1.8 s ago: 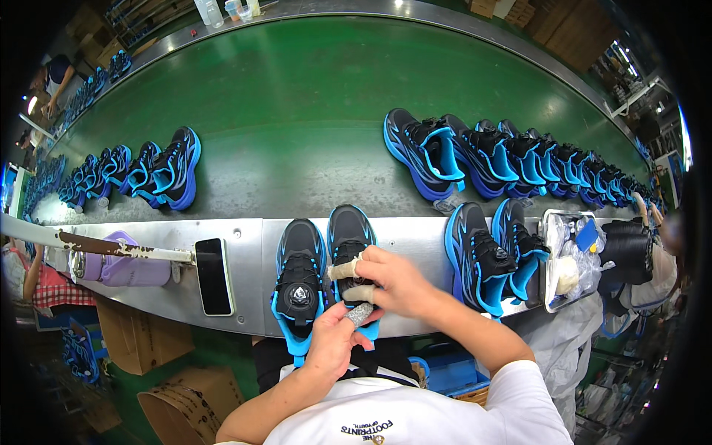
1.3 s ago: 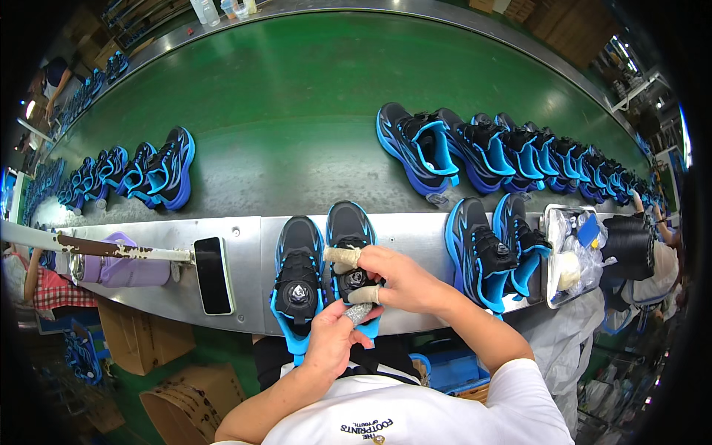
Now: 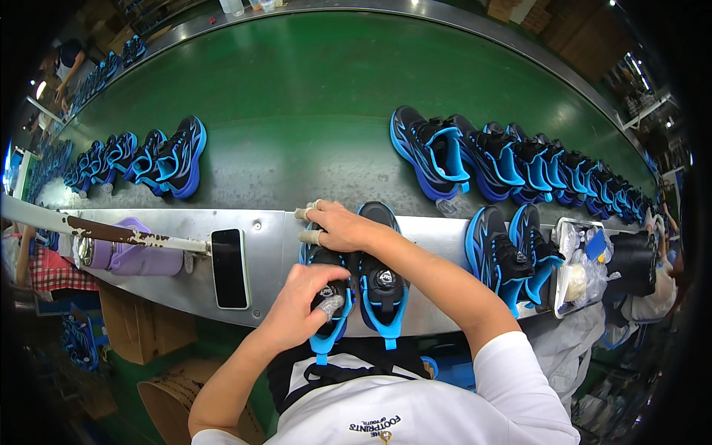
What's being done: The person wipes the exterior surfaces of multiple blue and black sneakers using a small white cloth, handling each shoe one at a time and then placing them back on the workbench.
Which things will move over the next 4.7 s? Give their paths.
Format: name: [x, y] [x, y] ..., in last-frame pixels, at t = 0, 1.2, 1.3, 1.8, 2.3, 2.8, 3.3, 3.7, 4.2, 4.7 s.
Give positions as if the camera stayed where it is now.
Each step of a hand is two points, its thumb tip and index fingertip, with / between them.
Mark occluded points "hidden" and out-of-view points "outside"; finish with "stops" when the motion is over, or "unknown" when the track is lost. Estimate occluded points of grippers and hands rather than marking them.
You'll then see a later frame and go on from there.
black and blue sneaker: [325, 284] [348, 282] [348, 282] [362, 293] [371, 299] [372, 298] [375, 299] [373, 299] [372, 304] [373, 293]
left hand: [330, 298]/[337, 274] [351, 309]/[358, 283] [357, 308]/[358, 279] [382, 317]/[375, 289] [396, 326]/[390, 302] [399, 328]/[394, 306] [393, 323]/[391, 310] [397, 325]/[396, 313] [389, 333]/[392, 315] [400, 385]/[414, 353]
right hand: [303, 238]/[297, 215] [319, 231]/[315, 212] [320, 231]/[316, 214] [332, 237]/[324, 216] [342, 243]/[331, 220] [344, 239]/[333, 215] [344, 238]/[333, 216] [347, 232]/[335, 216] [351, 230]/[335, 212] [394, 201]/[381, 189]

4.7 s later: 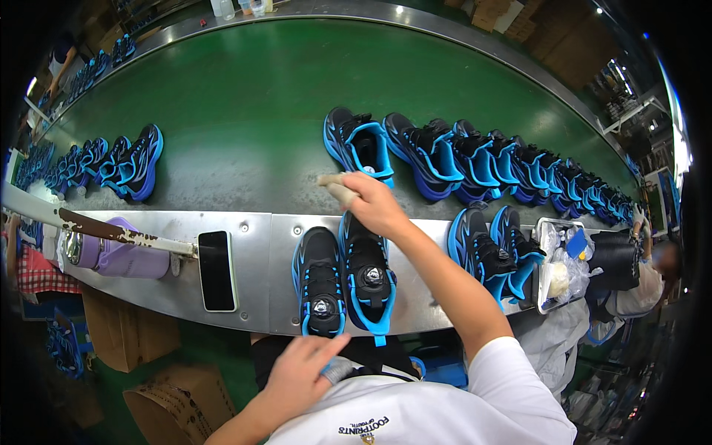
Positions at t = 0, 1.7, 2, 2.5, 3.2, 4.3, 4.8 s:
black and blue sneaker: [319, 285] [319, 285] [319, 285] [319, 285] [319, 285] [290, 276] [181, 157]
black and blue sneaker: [368, 273] [371, 287] [371, 286] [367, 287] [363, 287] [341, 279] [220, 147]
left hand: [333, 365]/[342, 333] [376, 334]/[389, 315] [382, 331]/[392, 315] [389, 310]/[372, 297] [373, 308]/[392, 288] [345, 351]/[339, 330] [286, 165]/[284, 143]
right hand: [327, 195]/[318, 185] [380, 311]/[373, 287] [381, 314]/[376, 286] [381, 323]/[391, 265] [400, 299]/[399, 256] [397, 286]/[394, 262] [400, 192]/[408, 162]

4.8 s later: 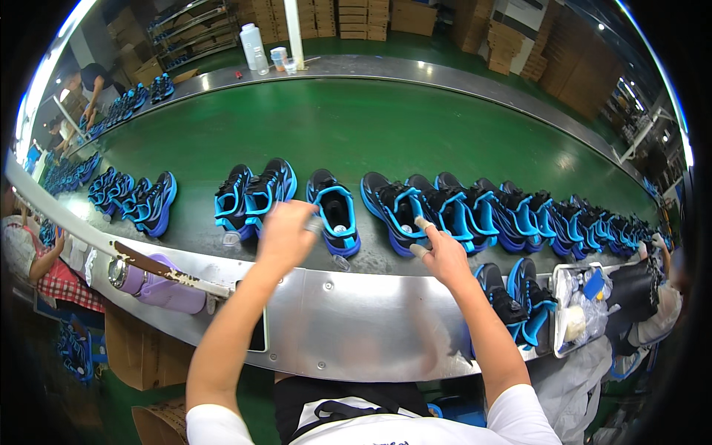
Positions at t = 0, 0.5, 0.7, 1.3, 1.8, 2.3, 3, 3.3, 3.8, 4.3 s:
black and blue sneaker: [334, 212] [336, 323] [335, 337] [344, 349] [340, 353] [312, 374] [321, 379] [323, 376] [339, 354] [365, 329]
black and blue sneaker: [395, 212] [386, 323] [383, 334] [389, 344] [387, 359] [364, 392] [370, 411] [371, 409] [390, 378] [410, 347]
left hand: [316, 228]/[314, 210] [339, 382]/[350, 367] [336, 376]/[330, 360] [348, 374]/[363, 348] [354, 390]/[364, 357] [336, 408]/[341, 378] [343, 396]/[346, 386] [341, 393]/[344, 378] [351, 362]/[348, 343] [368, 341]/[374, 318]
right hand: [411, 250]/[418, 223] [403, 378]/[406, 365] [417, 373]/[415, 342] [400, 355]/[384, 332] [394, 385]/[381, 361] [361, 424]/[354, 386] [382, 423]/[377, 408] [386, 421]/[375, 410] [401, 396]/[387, 380] [414, 366]/[411, 354]

